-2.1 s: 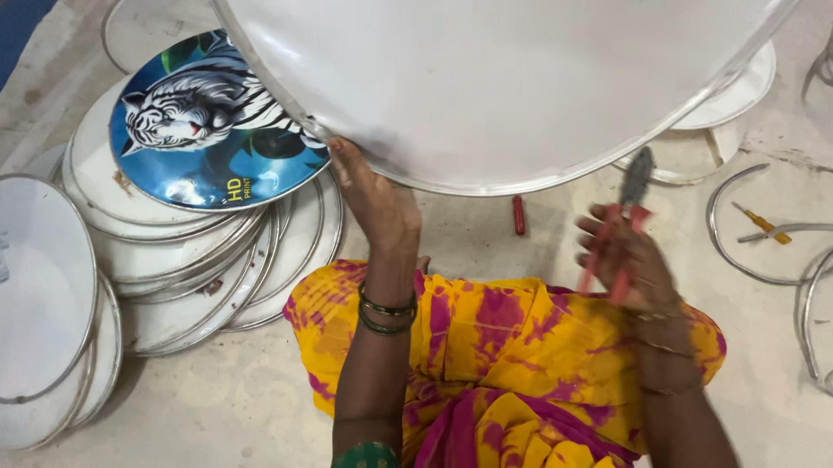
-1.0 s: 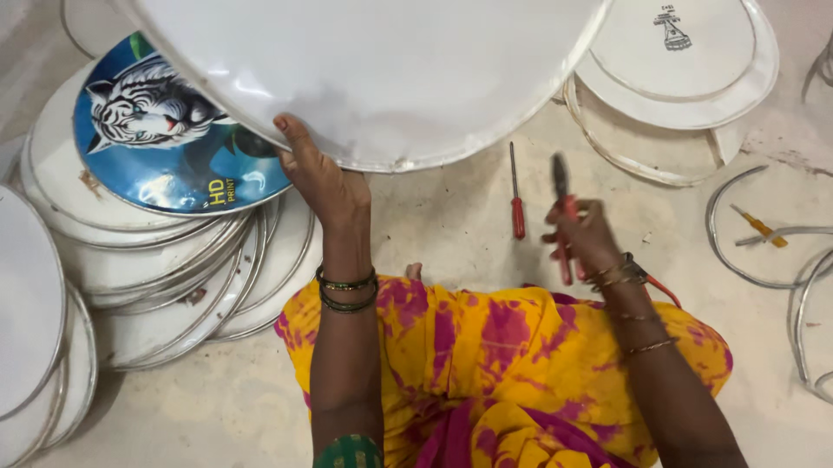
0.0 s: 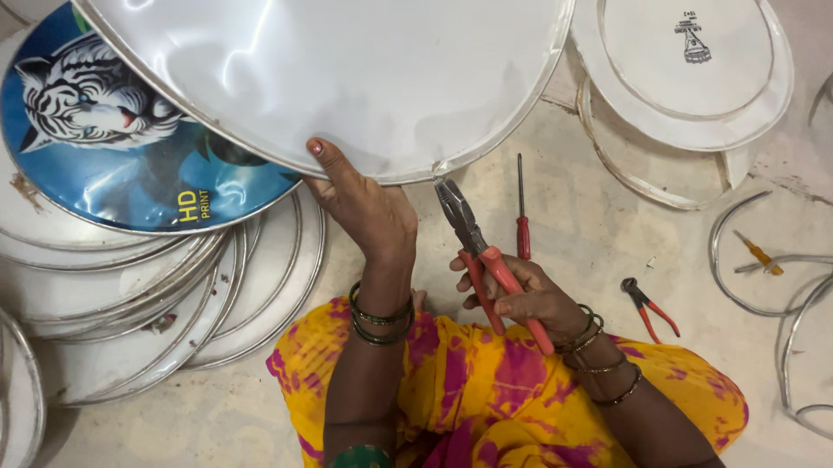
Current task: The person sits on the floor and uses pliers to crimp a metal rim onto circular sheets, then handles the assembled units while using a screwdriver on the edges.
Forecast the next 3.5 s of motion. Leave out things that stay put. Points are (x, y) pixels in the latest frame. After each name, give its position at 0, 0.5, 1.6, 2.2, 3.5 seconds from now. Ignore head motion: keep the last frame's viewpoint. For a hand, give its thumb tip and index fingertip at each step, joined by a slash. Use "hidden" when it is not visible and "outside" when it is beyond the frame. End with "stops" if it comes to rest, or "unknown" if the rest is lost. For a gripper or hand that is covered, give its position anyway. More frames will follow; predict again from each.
white drumhead with metal rim: (332, 65) (333, 69) (428, 85) (392, 90) (471, 85)
red-handled combination pliers: (487, 260) (481, 258) (458, 253) (453, 249) (623, 279)
left hand: (311, 151)/(299, 124) (323, 149)/(317, 125) (330, 147)/(329, 137) (347, 142)/(340, 135) (606, 42)/outside
right hand: (499, 309)/(463, 263) (488, 298)/(457, 259) (469, 299)/(459, 243) (470, 270)/(468, 229) (622, 329)/(580, 272)

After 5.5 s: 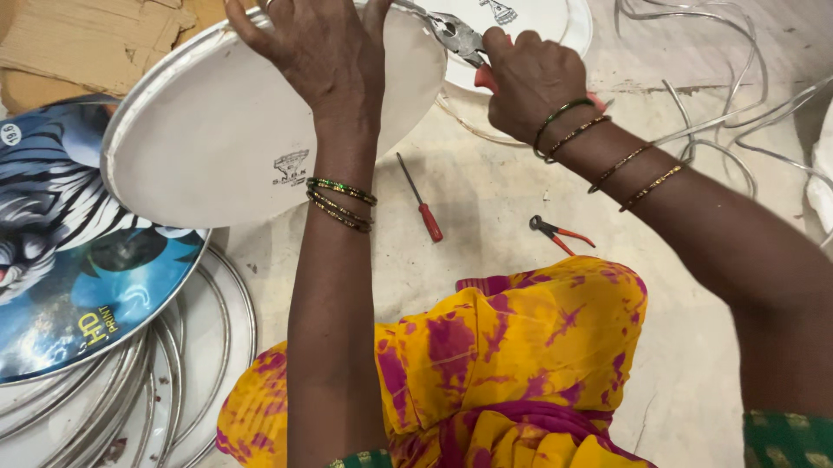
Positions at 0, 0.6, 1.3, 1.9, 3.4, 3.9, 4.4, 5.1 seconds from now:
white drumhead with metal rim: hidden (253, 121) (262, 159) (328, 216) (258, 225) (270, 234) (282, 242) (314, 191)
red-handled combination pliers: (484, 62) (439, 136) (478, 185) (481, 173) (469, 223) stops
right hand: (487, 78)/(502, 50) (427, 149)/(419, 131) (476, 187)/(463, 180) (489, 188)/(483, 181) (536, 243)/(540, 218) (535, 337)/(542, 305) (529, 347)/(534, 325) (537, 313)/(543, 306)

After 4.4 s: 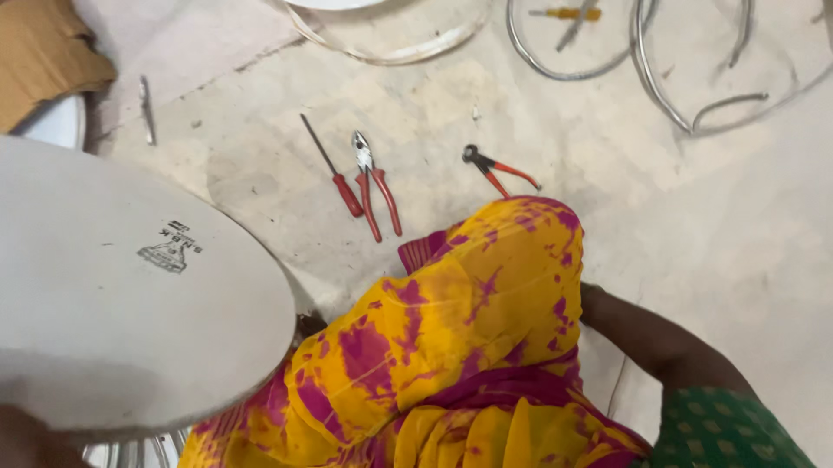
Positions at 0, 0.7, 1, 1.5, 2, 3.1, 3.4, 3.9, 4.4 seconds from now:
white drumhead with metal rim: (130, 286) (75, 248) (86, 287) (157, 313) (185, 284) (193, 278) (226, 260) (199, 279) (203, 277)
orange and green screwdriver: hidden hidden hidden (309, 57) (81, 295) (73, 290) (93, 263) (105, 279) (114, 274)
left hand: (20, 360)/(4, 383) (152, 286)/(124, 270) (190, 284)/(162, 283) (290, 253)/(275, 269) (309, 233)/(303, 222) (324, 228)/(307, 192) (373, 220)/(369, 196) (340, 234)/(334, 204) (337, 228)/(325, 193)
right hand: (490, 279)/(490, 254) (491, 241)/(496, 231) (520, 185)/(528, 184) (351, 86)/(312, 46) (144, 316)/(77, 284) (147, 312)/(77, 276) (139, 283)/(100, 252) (165, 289)/(96, 270) (169, 289)/(99, 259)

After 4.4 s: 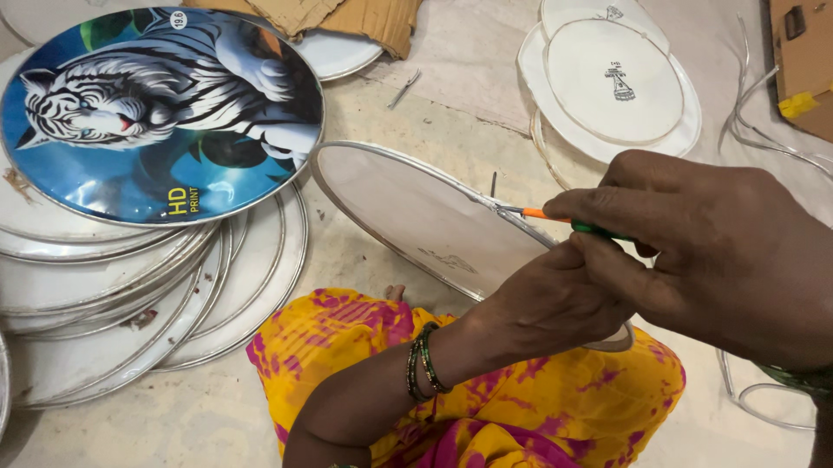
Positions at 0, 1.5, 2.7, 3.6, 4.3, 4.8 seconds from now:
white drumhead with metal rim: (469, 243) (487, 224) (471, 193) (487, 232) (480, 226) (480, 227)
orange and green screwdriver: (552, 217) (552, 183) (535, 145) (582, 182) (575, 189) hidden
left hand: (614, 286)/(635, 265) (540, 250)/(542, 213) (466, 113)/(441, 112) (478, 159)/(455, 154) (469, 152)/(449, 149) (480, 147)/(457, 144)
right hand: (584, 248)/(555, 205) (573, 216)/(555, 182) (527, 168)/(532, 137) (595, 194)/(575, 174) (573, 213)/(564, 175) (773, 170)/(767, 135)

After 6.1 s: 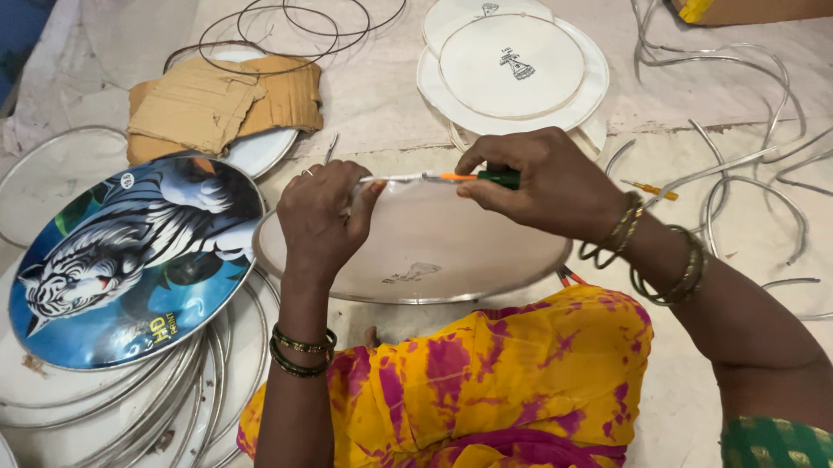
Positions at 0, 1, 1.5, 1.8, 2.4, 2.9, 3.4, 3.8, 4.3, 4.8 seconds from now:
white drumhead with metal rim: (414, 241) (386, 233) (410, 231) (415, 239) (413, 235) (414, 229) (403, 229) (401, 227) (407, 235) (412, 236)
orange and green screwdriver: (474, 178) (417, 172) (464, 160) (476, 166) (498, 148) (493, 174) (487, 171) (487, 158) (493, 157) (499, 162)
left hand: (380, 179)/(365, 184) (351, 163)/(332, 177) (382, 164)/(367, 166) (389, 175)/(372, 178) (392, 167)/(375, 170) (401, 162)/(381, 169) (409, 151)/(383, 170) (410, 146)/(381, 170) (408, 156)/(378, 180) (416, 163)/(386, 180)
right hand: (466, 191)/(467, 172) (411, 180)/(416, 157) (469, 174)/(458, 154) (481, 172)/(463, 162) (499, 161)/(484, 141) (495, 184)/(488, 167) (490, 184)/(489, 169) (490, 167)/(489, 157) (503, 167)/(495, 150) (507, 165)/(499, 159)

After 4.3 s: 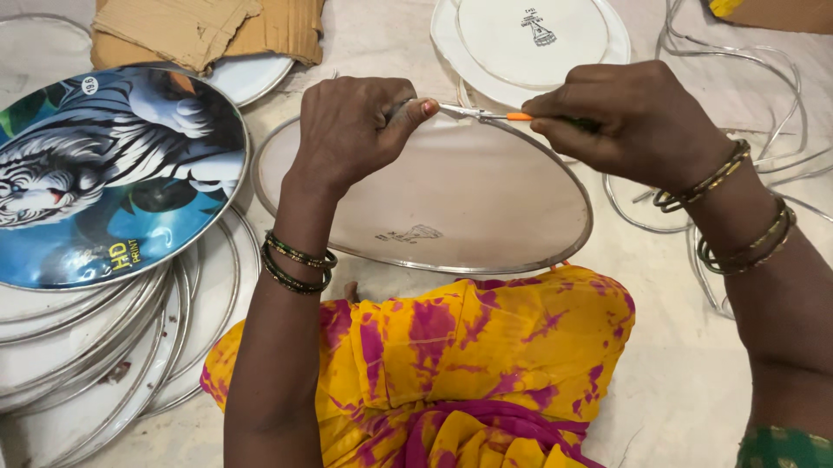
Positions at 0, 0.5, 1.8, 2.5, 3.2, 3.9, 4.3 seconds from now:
white drumhead with metal rim: (422, 190) (428, 192) (417, 201) (414, 206) (390, 171) stops
orange and green screwdriver: (531, 117) (536, 124) (491, 147) (462, 142) (483, 103) (426, 102) (411, 103)
left hand: (437, 102)/(398, 124) (446, 111)/(408, 126) (418, 133)/(386, 136) (401, 126)/(373, 135) (368, 69)/(334, 107) (367, 61)/(336, 100) (364, 62)/(331, 102)
right hand: (540, 130)/(535, 111) (545, 128)/(535, 121) (495, 148)/(485, 144) (458, 146)/(457, 157) (481, 113)/(471, 97) (428, 108)/(417, 108) (412, 102)/(401, 121)

